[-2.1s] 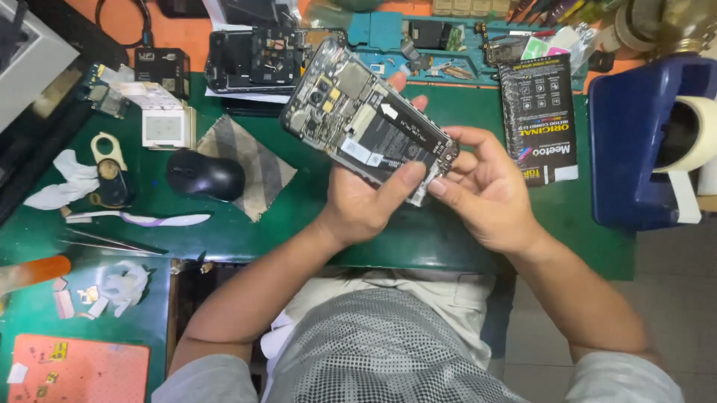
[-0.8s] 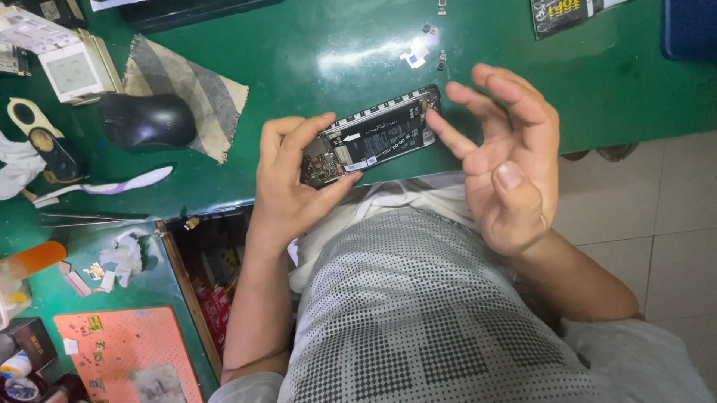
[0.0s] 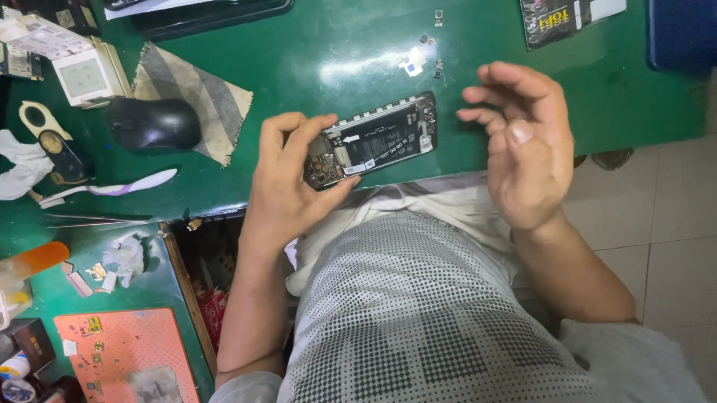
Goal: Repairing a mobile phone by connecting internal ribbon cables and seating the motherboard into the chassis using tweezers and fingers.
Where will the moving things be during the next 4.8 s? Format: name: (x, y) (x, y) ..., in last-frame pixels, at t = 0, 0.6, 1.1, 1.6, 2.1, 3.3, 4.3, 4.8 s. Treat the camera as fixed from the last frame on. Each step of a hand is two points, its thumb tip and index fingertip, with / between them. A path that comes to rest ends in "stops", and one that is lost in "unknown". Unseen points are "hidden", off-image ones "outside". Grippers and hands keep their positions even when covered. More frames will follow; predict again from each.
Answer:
opened smartphone with exposed battery: (372, 141) (360, 144) (389, 149) (397, 157) (338, 158) (322, 166) (380, 133) (390, 137)
metal tweezers: (99, 222) (99, 222) (99, 222) (99, 222) (99, 222) (54, 165) (516, 112) (493, 134)
left hand: (358, 176)/(333, 120) (361, 188)/(329, 114) (398, 145)/(390, 140) (372, 149)/(381, 141) (368, 126)/(384, 83) (311, 144)/(312, 149) (376, 112)/(385, 94) (374, 109)/(391, 98)
right hand: (512, 129)/(500, 72) (423, 130)/(425, 132) (427, 135)/(422, 115) (427, 130)/(422, 117) (414, 98)/(408, 81) (140, 235)/(72, 196) (454, 115)/(478, 91) (440, 114)/(458, 108)

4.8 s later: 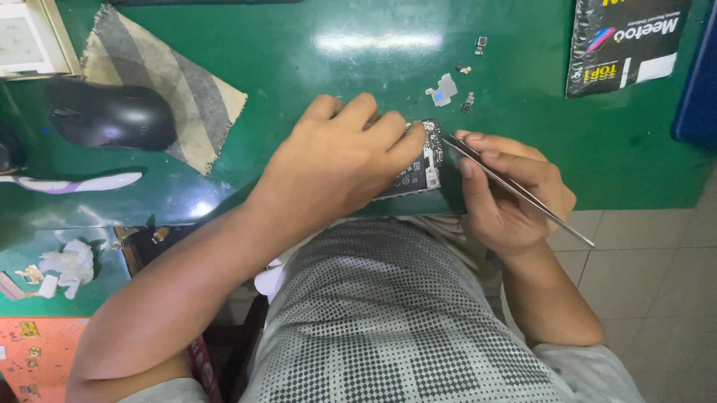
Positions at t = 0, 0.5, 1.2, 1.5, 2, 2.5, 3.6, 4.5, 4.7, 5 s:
metal tweezers: (518, 189) (518, 188) (516, 193) (507, 199) (503, 203) (505, 206) (505, 211) (498, 212) stops
left hand: (393, 138)/(413, 130) (394, 140)/(404, 131) (415, 120)/(395, 128) (417, 120)/(398, 125) (419, 119)/(398, 127) (422, 121)/(397, 128) (418, 131)/(396, 127) stops
right hand: (466, 160)/(488, 158) (469, 154)/(485, 158) (467, 161)/(483, 162) (460, 168)/(473, 169) (453, 170)/(467, 174) (453, 174)/(465, 175) (458, 176)/(472, 181) (448, 175)/(462, 181) (449, 177)/(461, 181) (448, 180)/(458, 186)

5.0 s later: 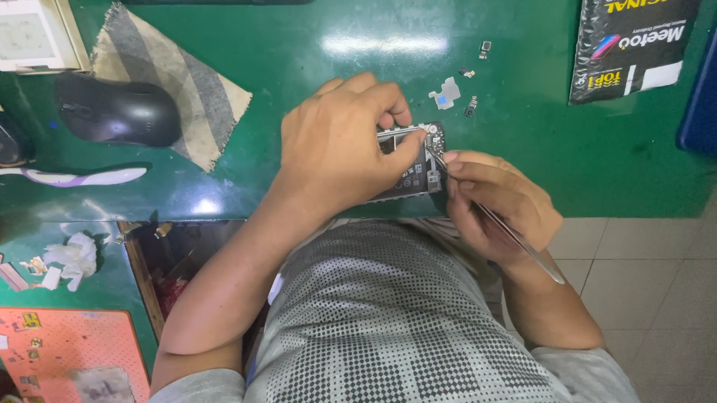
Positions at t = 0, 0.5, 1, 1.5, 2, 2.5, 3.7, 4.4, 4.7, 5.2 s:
opened smartphone with exposed battery: (407, 178) (406, 178) (406, 178) (405, 178) (405, 178) (405, 179) (381, 165) (402, 110) hidden outside
metal tweezers: (496, 216) (505, 217) (501, 218) (502, 218) (501, 219) (507, 225) (547, 106) (564, 118) (557, 112) (550, 106)
left hand: (419, 133)/(399, 127) (417, 134)/(398, 128) (423, 139)/(400, 129) (420, 134)/(402, 126) (415, 136)/(400, 128) (421, 142)/(400, 131) (399, 218)/(399, 117) unknown
right hand: (450, 184)/(461, 189) (456, 184)/(474, 187) (451, 184)/(464, 190) (454, 183)/(464, 186) (451, 187)/(463, 192) (456, 191)/(474, 193) (534, 132)/(572, 95) (516, 208)/(530, 143) (600, 140)/(667, 8) (543, 146)/(583, 108)

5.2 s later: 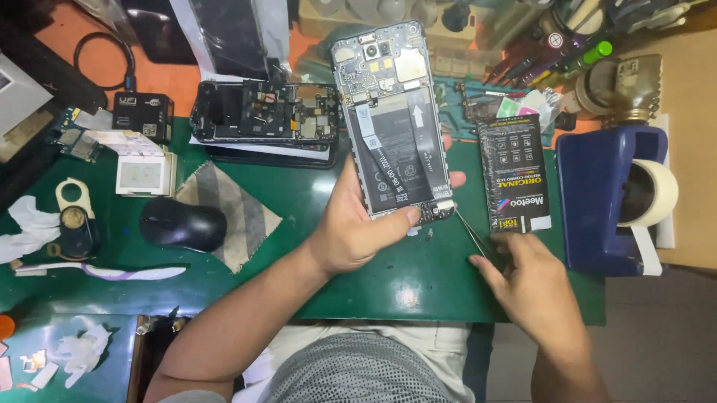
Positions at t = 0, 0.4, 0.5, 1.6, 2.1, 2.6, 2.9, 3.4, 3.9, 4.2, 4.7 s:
metal tweezers: (475, 238) (597, 186) (590, 190) (508, 273) (492, 271) stops
right hand: (476, 263)/(495, 240) (550, 208)/(574, 189) (533, 210)/(567, 171) (464, 257)/(466, 241) (461, 250)/(458, 241) (459, 252)/(453, 243) (454, 247)/(451, 241) (454, 254)/(452, 243) (453, 250)/(449, 238) stops

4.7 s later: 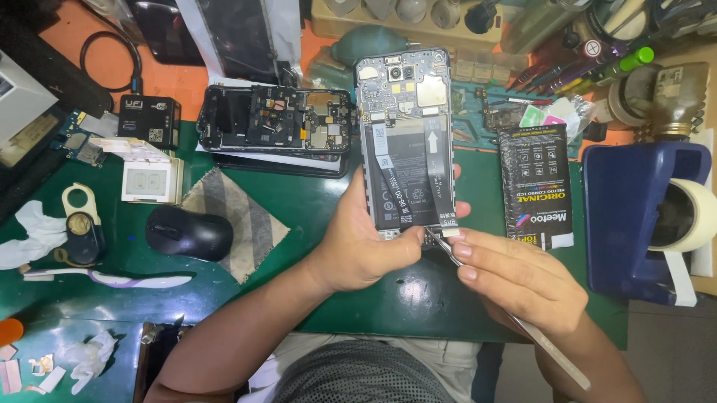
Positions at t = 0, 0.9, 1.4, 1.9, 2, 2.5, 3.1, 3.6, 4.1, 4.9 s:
metal tweezers: (510, 310) (517, 311) (541, 317) (543, 319) (543, 321) (543, 323) (533, 324) (533, 326) stops
right hand: (463, 277)/(465, 271) (467, 283)/(467, 268) (485, 287)/(488, 273) (499, 289)/(501, 281) (494, 289)/(495, 278) (489, 285)/(491, 275) (482, 286)/(479, 275) (480, 285)/(480, 275) (482, 286)/(478, 278) (473, 283)/(472, 276)

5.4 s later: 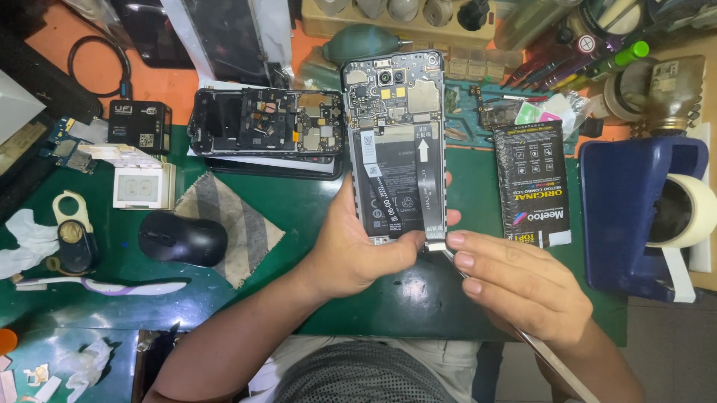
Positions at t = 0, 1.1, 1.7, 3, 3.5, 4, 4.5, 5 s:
metal tweezers: (522, 330) (523, 332) (538, 322) stops
left hand: (429, 237)/(426, 171) (432, 241)/(427, 176) (438, 240)/(432, 181) stops
right hand: (471, 289)/(469, 283) (475, 290)/(474, 283) (485, 286)/(493, 280) (489, 292)/(492, 285) (487, 287)/(491, 283) (487, 286)/(491, 279) stops

